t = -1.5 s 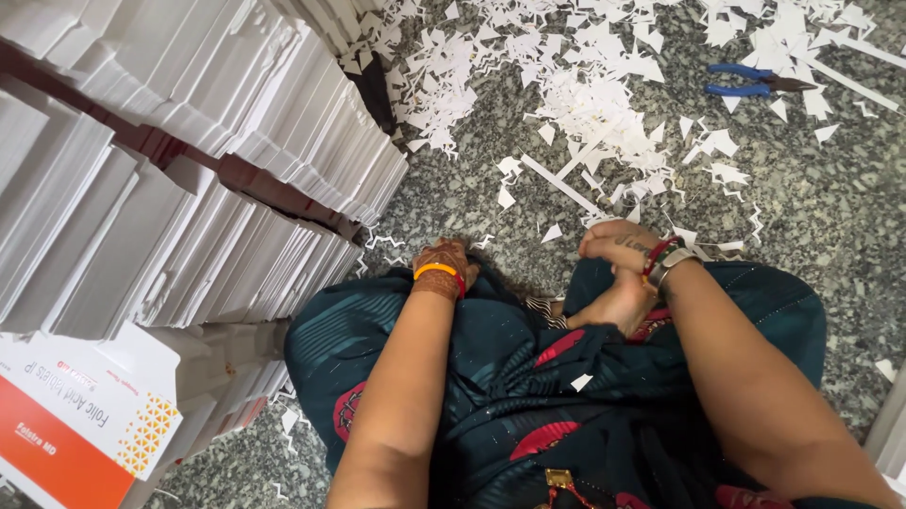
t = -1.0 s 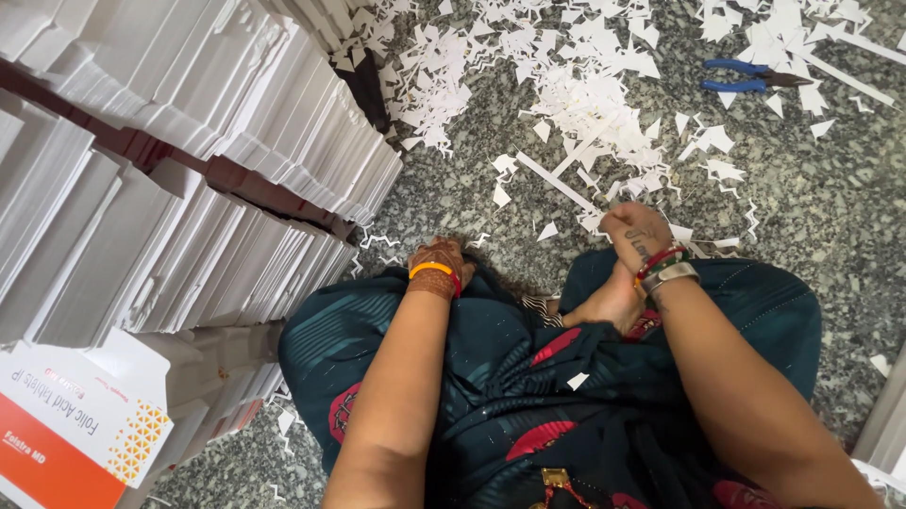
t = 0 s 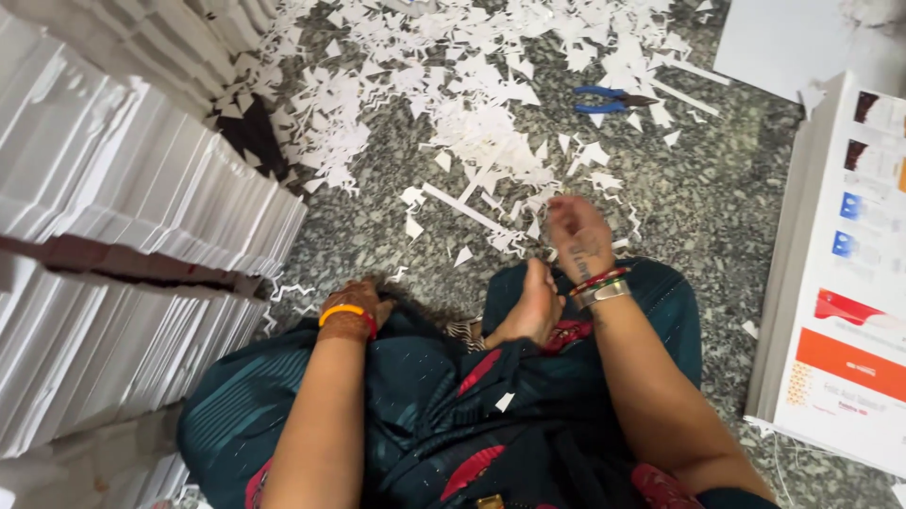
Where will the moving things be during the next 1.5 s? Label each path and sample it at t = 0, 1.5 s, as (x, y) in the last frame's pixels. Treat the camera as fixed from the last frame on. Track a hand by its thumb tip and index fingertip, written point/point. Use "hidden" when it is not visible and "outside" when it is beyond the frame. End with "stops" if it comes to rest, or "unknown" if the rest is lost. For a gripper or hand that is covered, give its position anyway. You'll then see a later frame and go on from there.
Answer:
left hand: (394, 302)/(369, 281) (413, 308)/(393, 280)
right hand: (551, 220)/(550, 207) (655, 183)/(634, 190)

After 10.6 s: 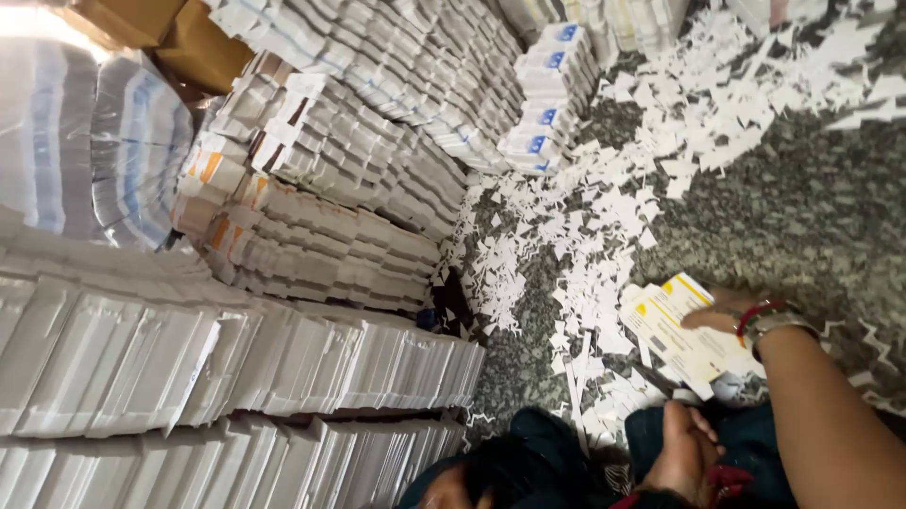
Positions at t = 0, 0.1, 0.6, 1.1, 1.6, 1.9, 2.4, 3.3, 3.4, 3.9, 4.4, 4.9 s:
stack of white and yellow carton blanks: (687, 332) (696, 343) (693, 350) (682, 285) (661, 245) (620, 275) (602, 307) (614, 280) (624, 253) (739, 212) (824, 181) (631, 182)
pile of white paper scraps: (597, 269) (597, 269) (597, 269) (597, 269) (597, 269) (597, 269) (597, 269) (597, 269) (597, 269) (583, 246) (648, 276) (613, 269)
right hand: (683, 325)/(688, 303) (678, 330)/(694, 311) (654, 337)/(691, 312) (655, 340)/(673, 296) (683, 317)/(689, 257) (672, 332)/(658, 266) (635, 355)/(612, 286) (657, 322)/(662, 281) (680, 290)/(683, 264) unknown

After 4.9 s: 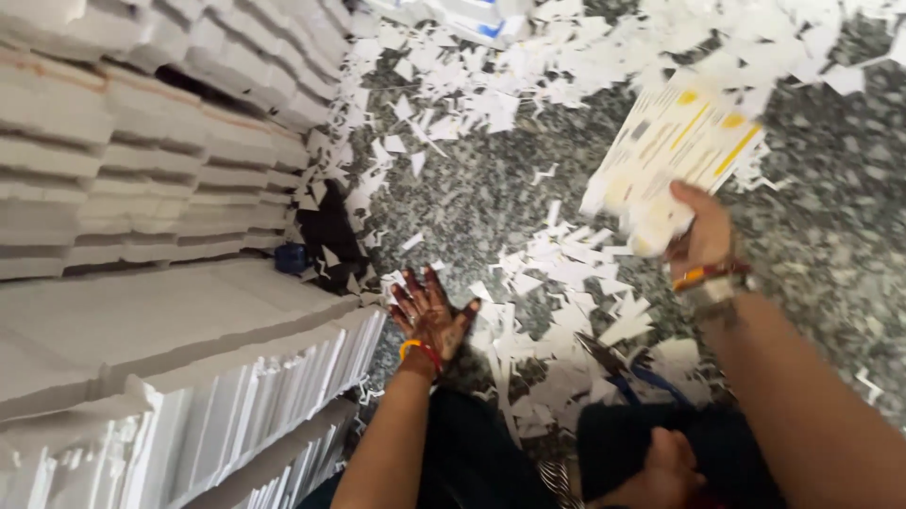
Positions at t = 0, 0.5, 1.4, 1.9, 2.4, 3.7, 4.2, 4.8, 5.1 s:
stack of white and yellow carton blanks: (675, 158) outside stops
blue-handled pliers: (623, 370) (623, 370) (623, 370) (623, 370) (623, 370) (623, 370) (623, 370) (664, 306) (653, 310)
long white paper strip: hidden hidden hidden hidden (496, 306) (442, 355) outside stops
pile of white paper scraps: (559, 304) (559, 304) (559, 304) (559, 304) (559, 304) (554, 284) (549, 259) stops
left hand: (476, 303)/(421, 269) (494, 296)/(439, 262) (660, 186)/(662, 201) (503, 263)/(497, 241) (478, 331)/(456, 290) (488, 302)/(468, 273) (496, 312)/(477, 276) (495, 310)/(476, 280) (487, 298)/(468, 266)
right hand: (675, 185)/(665, 176) (583, 142)/(611, 127) (722, 281)/(753, 227) (683, 310)/(676, 280) (562, 281)/(555, 249) (537, 239)/(532, 222) (866, 227)/outside (675, 260)/(674, 232) (674, 262)/(668, 237)

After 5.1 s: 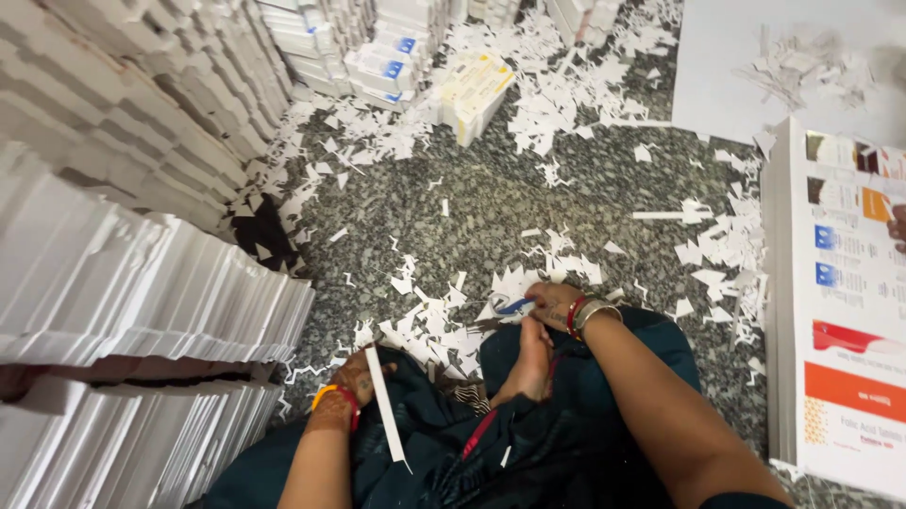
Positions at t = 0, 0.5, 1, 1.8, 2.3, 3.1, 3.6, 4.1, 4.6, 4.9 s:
stack of white and yellow carton blanks: hidden hidden hidden (650, 136) (650, 136) (650, 136) (650, 136) (607, 148) (560, 161) (510, 256)
blue-handled pliers: (508, 311) (505, 308) (505, 312) (500, 312) (496, 310) (521, 282) (521, 282) (521, 282) (521, 282) hidden
left hand: (390, 366)/(372, 342) (393, 367)/(369, 342) (393, 367)/(373, 344) (392, 363)/(371, 345) (393, 361)/(375, 339) (391, 349)/(369, 318) (396, 379)/(372, 339) (406, 385)/(383, 340) (406, 389)/(384, 346) (408, 397)/(382, 362)
right hand: (534, 317)/(527, 301) (538, 307)/(527, 295) (528, 293)/(527, 297) (524, 287)/(525, 292) (533, 307)/(522, 295) (584, 237)/(584, 240) (663, 203)/(651, 209) unknown

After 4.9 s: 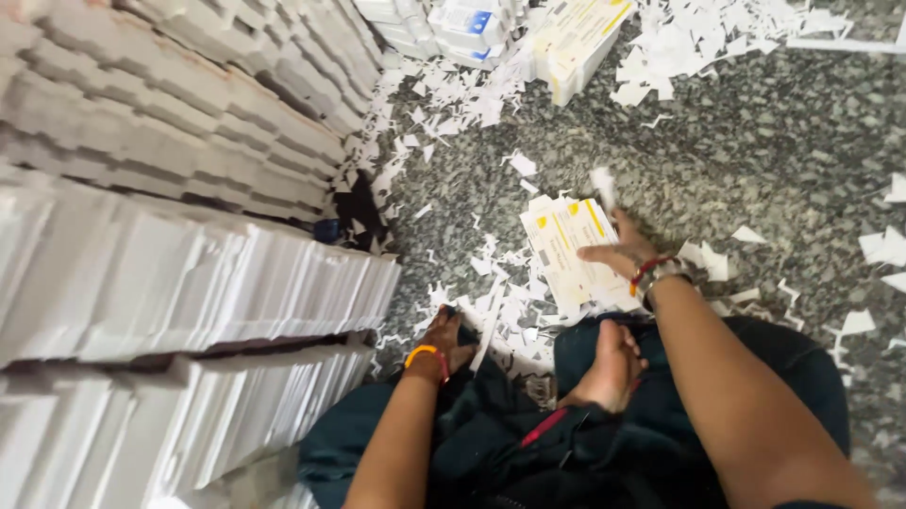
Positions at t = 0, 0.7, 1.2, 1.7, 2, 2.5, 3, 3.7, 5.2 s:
stack of white and yellow carton blanks: (578, 254) (581, 252) (571, 240) (547, 207) (548, 206) (573, 198) (573, 197) (565, 192) (552, 204)
left hand: (477, 354)/(457, 314) (541, 280)/(537, 271) (536, 274)/(529, 262) (525, 260)/(476, 189) (529, 264)/(498, 193) (554, 263)/(512, 192) (546, 221)/(533, 183) (546, 261)/(532, 229) (500, 214)/(473, 184)
right hand: (583, 258)/(614, 208) (567, 256)/(616, 227) (555, 256)/(596, 235) (562, 264)/(569, 185) (566, 258)/(569, 184) (570, 259)/(582, 186) (567, 261)/(573, 187) (560, 252)/(580, 183) (556, 257)/(573, 183)

